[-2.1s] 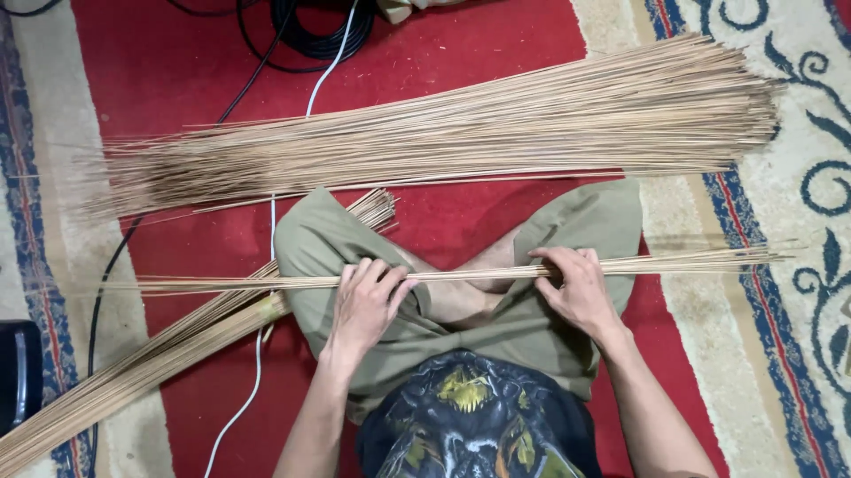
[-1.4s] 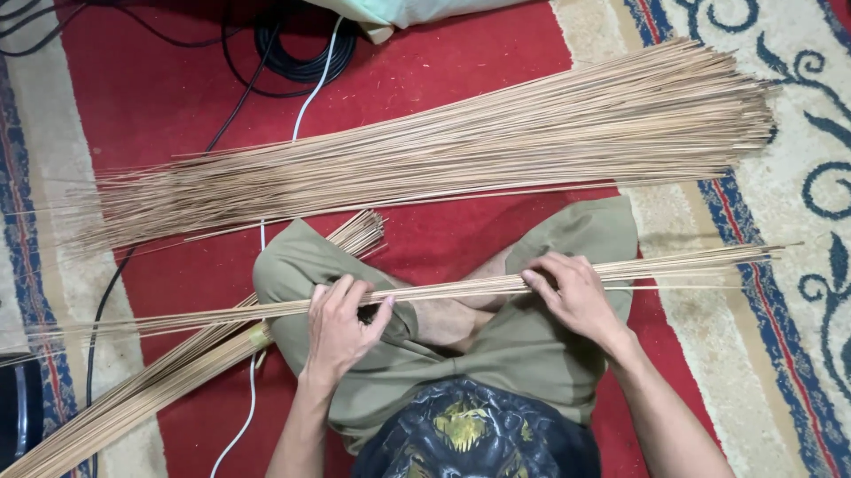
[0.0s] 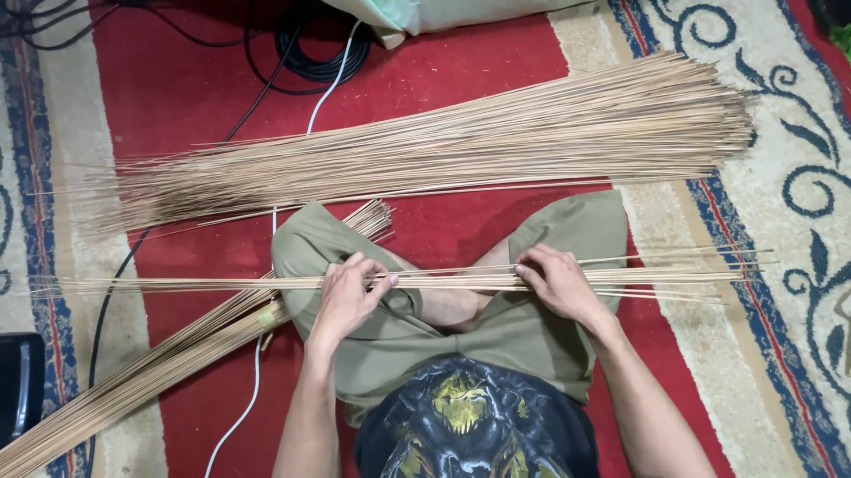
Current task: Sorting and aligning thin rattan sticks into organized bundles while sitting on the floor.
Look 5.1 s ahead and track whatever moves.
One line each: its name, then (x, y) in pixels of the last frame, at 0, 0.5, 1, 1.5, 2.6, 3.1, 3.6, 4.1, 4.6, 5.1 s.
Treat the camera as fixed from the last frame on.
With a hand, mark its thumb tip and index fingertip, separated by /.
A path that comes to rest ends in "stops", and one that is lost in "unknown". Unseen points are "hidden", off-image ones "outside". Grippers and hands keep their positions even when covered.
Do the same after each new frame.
small loose bundle of rattan sticks: (445, 280) (445, 281) (446, 283) (446, 281) (429, 289) (424, 291) (430, 291) stops
left hand: (393, 281)/(384, 281) (390, 281)/(383, 282) (391, 285)/(383, 283) (392, 286)/(384, 284) (388, 294)/(369, 292) stops
right hand: (519, 269)/(516, 268) (522, 275)/(516, 269) (518, 267)/(512, 263) (517, 280)/(510, 266) (505, 299)/(500, 284) (493, 285)/(498, 288) (492, 286)/(496, 285) (490, 287)/(493, 285) stops

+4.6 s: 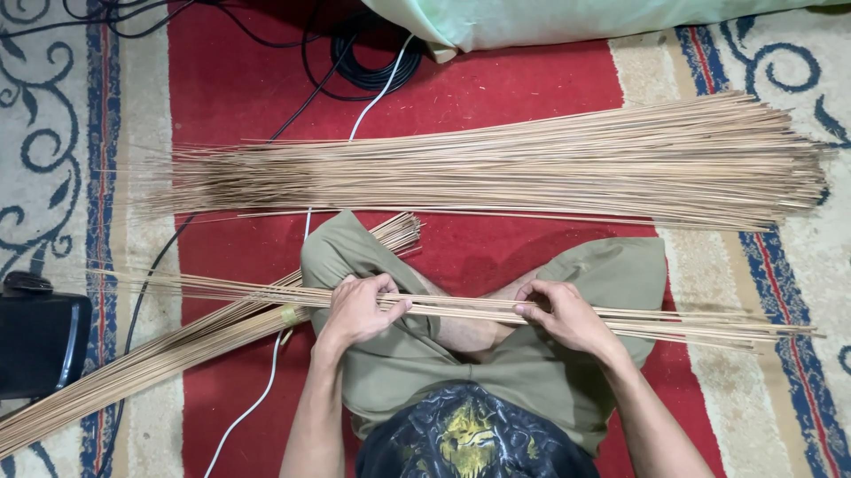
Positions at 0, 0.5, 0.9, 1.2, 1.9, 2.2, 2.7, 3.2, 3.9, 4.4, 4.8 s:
small loose bundle of rattan sticks: (459, 307) (457, 306) (456, 306) (457, 307) (458, 307) (456, 304) (456, 304) (457, 305) (457, 308) (471, 288) (477, 281)
left hand: (406, 306)/(391, 304) (408, 306)/(393, 303) (408, 307)/(394, 304) (408, 307)/(394, 304) (411, 305)/(397, 303) (412, 304)/(396, 303) (411, 304)/(395, 303) (412, 304)/(397, 304) (415, 308)/(403, 301) (434, 273)/(420, 267) (432, 265)/(419, 266)
right hand: (519, 313)/(517, 306) (520, 310)/(516, 305) (519, 311)/(516, 307) (521, 313)/(518, 309) (521, 311)/(518, 309) (520, 303)/(519, 303) (519, 306)/(518, 302) (519, 312)/(518, 304) (546, 311)/(547, 305) (552, 291)/(555, 298) (551, 279)/(551, 290)

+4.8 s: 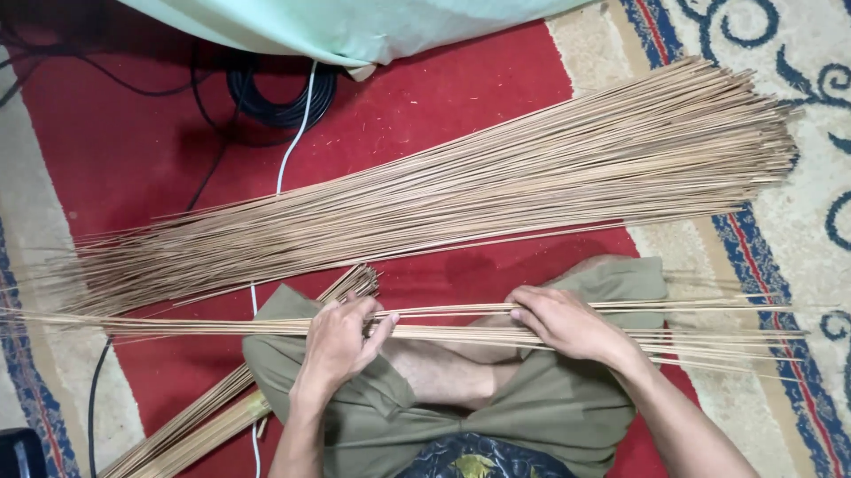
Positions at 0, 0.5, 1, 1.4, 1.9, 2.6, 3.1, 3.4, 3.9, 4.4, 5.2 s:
small loose bundle of rattan sticks: (439, 328) (439, 340) (449, 285) (443, 242) (440, 263) (443, 265) (438, 261) (439, 264) (439, 268) stops
large pile of rattan sticks: (432, 199) (432, 199) (432, 199) (432, 199) (432, 199) (432, 199) (432, 199) (432, 199) (432, 199) (432, 199) (426, 161)
left hand: (388, 321)/(375, 322) (383, 334)/(368, 334) (387, 285)/(373, 284) (384, 245)/(371, 247) (387, 259)/(374, 271) (390, 267)/(385, 270) (391, 258)/(396, 261) (391, 258)/(396, 261) (388, 255)/(394, 257) (406, 257)/(392, 259) (393, 230)/(388, 206)
right hand: (515, 313)/(519, 320) (521, 318)/(522, 317) (534, 294)/(526, 272) (499, 253)/(503, 229) (485, 250)/(489, 257) (486, 251)/(492, 254) (481, 242)/(479, 246) (480, 242)/(479, 244) (479, 253)/(475, 245) (477, 238)/(478, 250) (473, 219)/(472, 199)

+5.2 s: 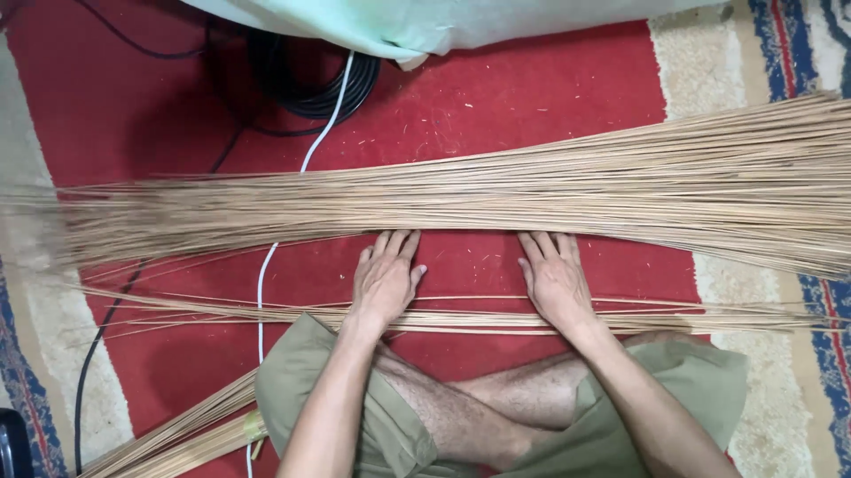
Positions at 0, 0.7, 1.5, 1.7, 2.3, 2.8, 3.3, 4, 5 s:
small loose bundle of rattan sticks: (465, 321) (478, 324) (482, 290) (477, 271) (478, 254) (480, 260) (481, 264) (490, 266) (484, 253)
large pile of rattan sticks: (472, 193) (475, 128) (494, 106) (490, 117) (501, 125) stops
left hand: (421, 269)/(417, 235) (442, 346)/(458, 284) (451, 299)/(455, 288) (449, 280)/(452, 265) (445, 260)/(443, 253) (454, 279)/(443, 256) (445, 252)/(448, 253) (441, 244)/(431, 231) (437, 236)/(440, 230)
right hand: (520, 262)/(520, 235) (517, 229)/(529, 190) (550, 206)/(596, 163) (553, 218)/(582, 181) (528, 278)/(533, 248) (535, 266)/(533, 263) (541, 263)/(534, 260) (552, 257)/(553, 246) (577, 246)/(578, 243)

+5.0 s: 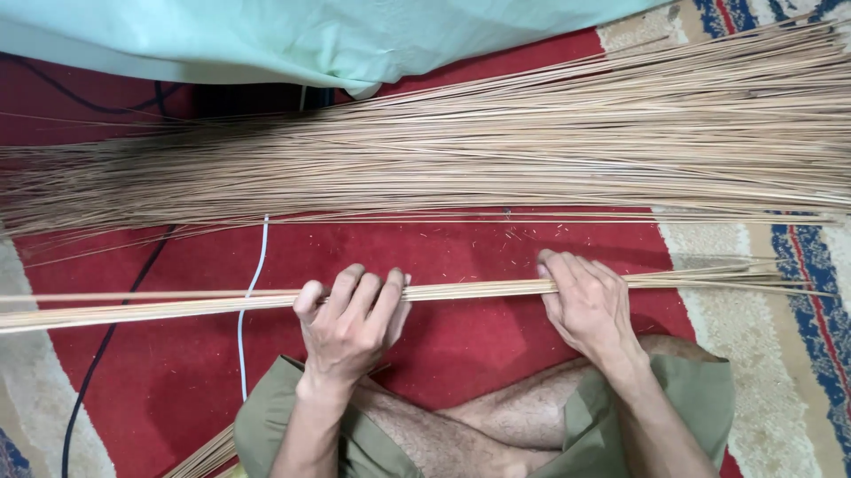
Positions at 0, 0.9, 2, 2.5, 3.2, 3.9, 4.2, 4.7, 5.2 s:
small loose bundle of rattan sticks: (445, 291) (462, 292) (463, 293) (463, 294) (449, 297) (431, 316) (430, 311) stops
left hand: (396, 281)/(398, 274) (434, 290)/(432, 291) (432, 299)/(426, 298) (431, 304)/(425, 300) (422, 306)/(416, 304) (406, 327)/(399, 326) (412, 326)/(401, 324) (408, 319)/(406, 311) (420, 322)/(406, 312)
right hand: (540, 271)/(542, 267) (506, 289)/(502, 284) (503, 293)/(501, 284) (504, 289)/(500, 282) (494, 296)/(488, 287) (474, 318)/(472, 306) (471, 312)/(473, 302) (476, 309)/(478, 300) (479, 301)/(483, 296)

